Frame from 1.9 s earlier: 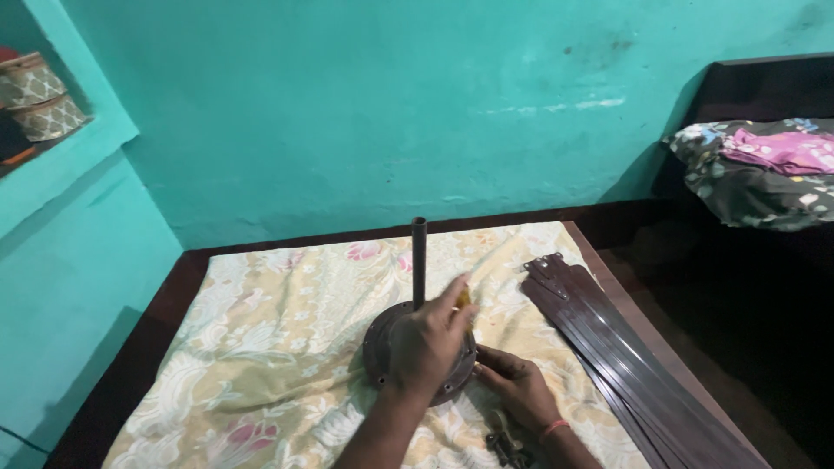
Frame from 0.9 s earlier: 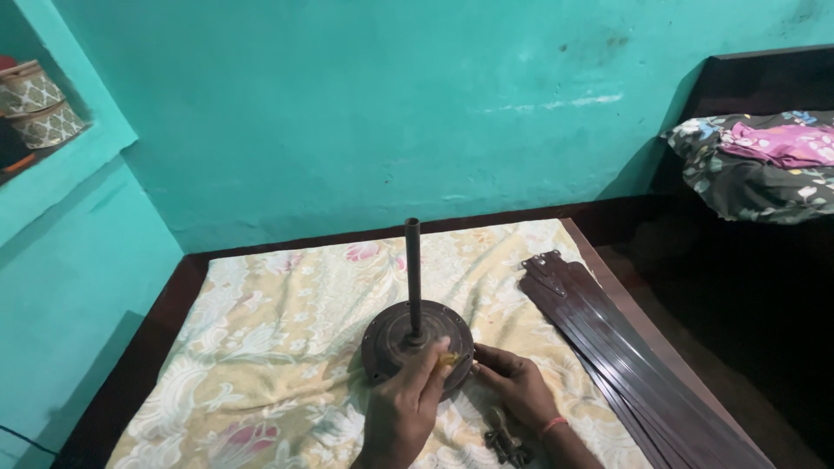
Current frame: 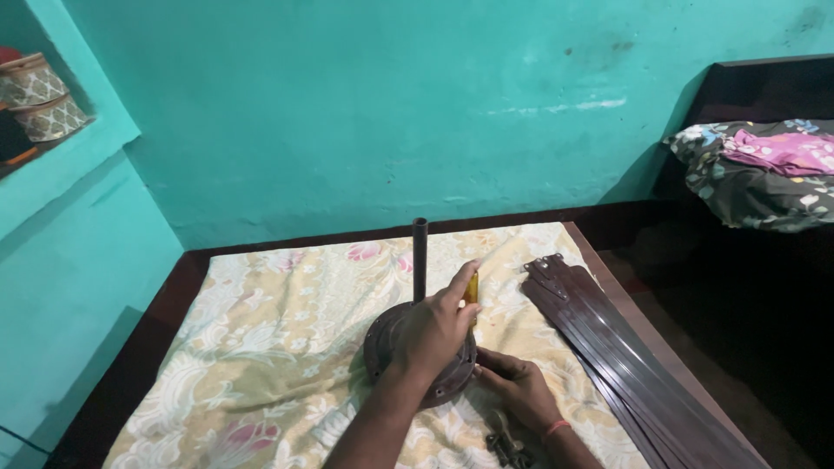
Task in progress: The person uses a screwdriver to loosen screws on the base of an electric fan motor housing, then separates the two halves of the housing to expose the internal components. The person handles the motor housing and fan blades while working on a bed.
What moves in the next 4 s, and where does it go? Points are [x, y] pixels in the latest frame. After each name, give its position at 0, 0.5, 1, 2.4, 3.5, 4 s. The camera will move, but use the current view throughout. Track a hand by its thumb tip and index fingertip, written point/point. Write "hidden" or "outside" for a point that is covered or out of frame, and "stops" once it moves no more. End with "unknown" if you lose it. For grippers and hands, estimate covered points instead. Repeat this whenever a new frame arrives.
yellow-handled screwdriver: [473, 290] [482, 298] [478, 281] [465, 309] [327, 351] [318, 349]
left hand: [477, 307]/[469, 259] [490, 316]/[485, 273] [489, 295]/[480, 254] [476, 322]/[464, 284] [337, 357]/[320, 327] [328, 355]/[309, 325]
right hand: [478, 369]/[472, 351] [479, 373]/[474, 353] [477, 370]/[472, 353] [533, 338]/[514, 333] [503, 440]/[494, 428] [492, 454]/[491, 447]

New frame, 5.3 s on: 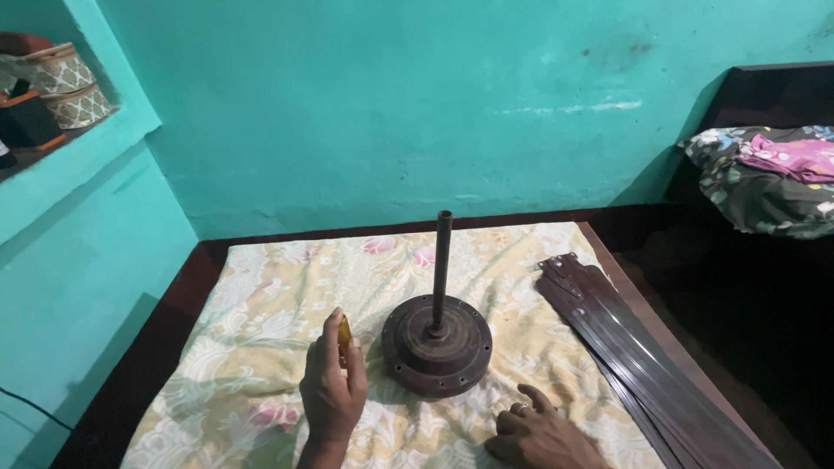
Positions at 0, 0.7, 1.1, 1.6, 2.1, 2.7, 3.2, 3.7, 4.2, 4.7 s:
yellow-handled screwdriver: [344, 336] [329, 339] [332, 337] [339, 336] [340, 337] [340, 337] [336, 339] [336, 339] [334, 341] [383, 353]
small dark screw: hidden hidden hidden hidden [486, 340] [486, 341] [487, 346] [511, 332] hidden hidden
left hand: [352, 341]/[336, 312] [341, 341]/[319, 312] [343, 342]/[323, 312] [347, 341]/[329, 311] [351, 343]/[331, 314] [350, 343]/[332, 314] [347, 344]/[327, 314] [347, 346]/[326, 317] [345, 346]/[325, 316] [423, 379]/[388, 323]
right hand: [503, 452]/[494, 453] [506, 442]/[492, 434] [499, 439]/[485, 421] [505, 394]/[496, 365] [496, 345]/[496, 319] [490, 354]/[483, 333] [490, 353]/[488, 348] [512, 331]/[511, 328] [514, 361]/[517, 357] [465, 387]/[486, 325]

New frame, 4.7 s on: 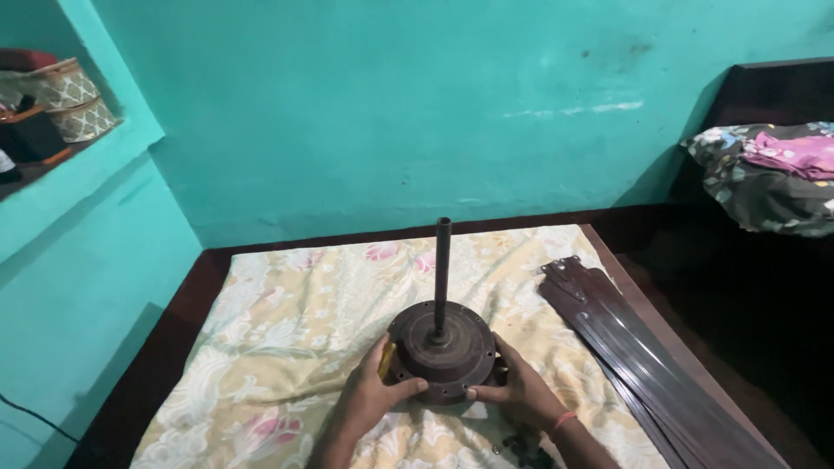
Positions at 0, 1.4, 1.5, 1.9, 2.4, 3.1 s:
yellow-handled screwdriver: [386, 361] [393, 365] [391, 363] [394, 360] [409, 341] [481, 281]
left hand: [426, 387]/[390, 331] [436, 400]/[378, 336] [435, 399]/[378, 338] [438, 400]/[378, 338] [399, 354]/[398, 335] [489, 291]/[479, 257]
right hand: [469, 394]/[490, 331] [474, 387]/[487, 337] [475, 386]/[487, 337] [478, 383]/[483, 335] [524, 370]/[530, 356] [525, 371]/[522, 364]

